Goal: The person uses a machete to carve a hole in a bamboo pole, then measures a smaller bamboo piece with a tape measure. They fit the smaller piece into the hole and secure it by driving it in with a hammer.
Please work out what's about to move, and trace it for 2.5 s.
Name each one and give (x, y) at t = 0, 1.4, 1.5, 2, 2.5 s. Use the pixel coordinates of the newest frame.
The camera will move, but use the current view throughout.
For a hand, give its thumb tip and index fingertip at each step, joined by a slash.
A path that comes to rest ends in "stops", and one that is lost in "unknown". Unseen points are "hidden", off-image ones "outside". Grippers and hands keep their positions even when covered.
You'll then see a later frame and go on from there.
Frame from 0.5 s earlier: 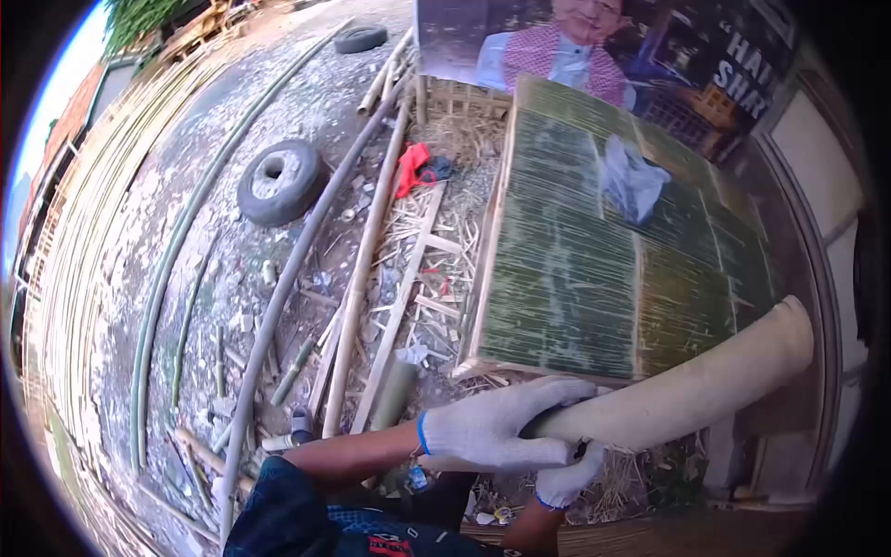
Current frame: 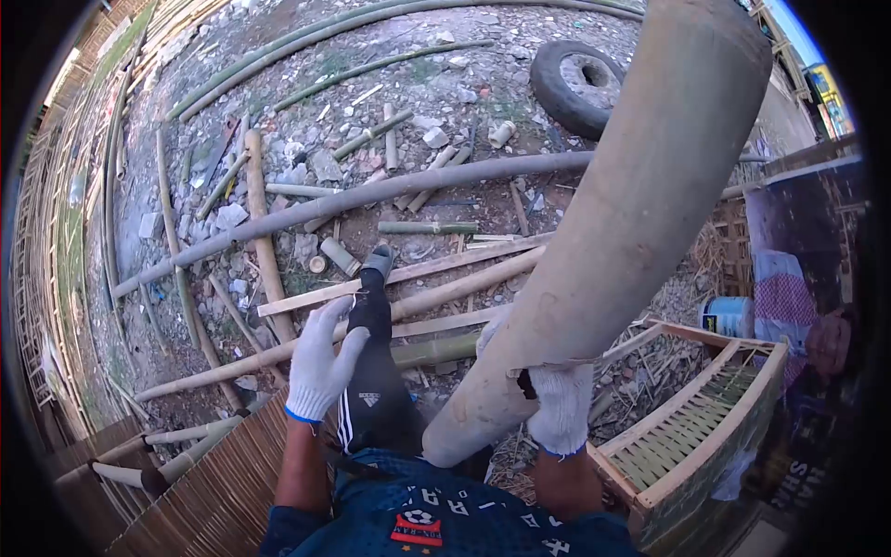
thick bamboo pole with carved hole: (599, 265) (167, 68) (176, 54) (222, 59) (235, 107)
left hand: (362, 334)/(345, 300) (315, 198)/(333, 205) (344, 146)/(362, 156) (244, 85)/(251, 93) (240, 89)/(249, 108)
right hand: (521, 348)/(517, 313) (169, 63)/(171, 72) (177, 50)/(178, 59) (217, 58)/(226, 63) (230, 107)/(238, 116)

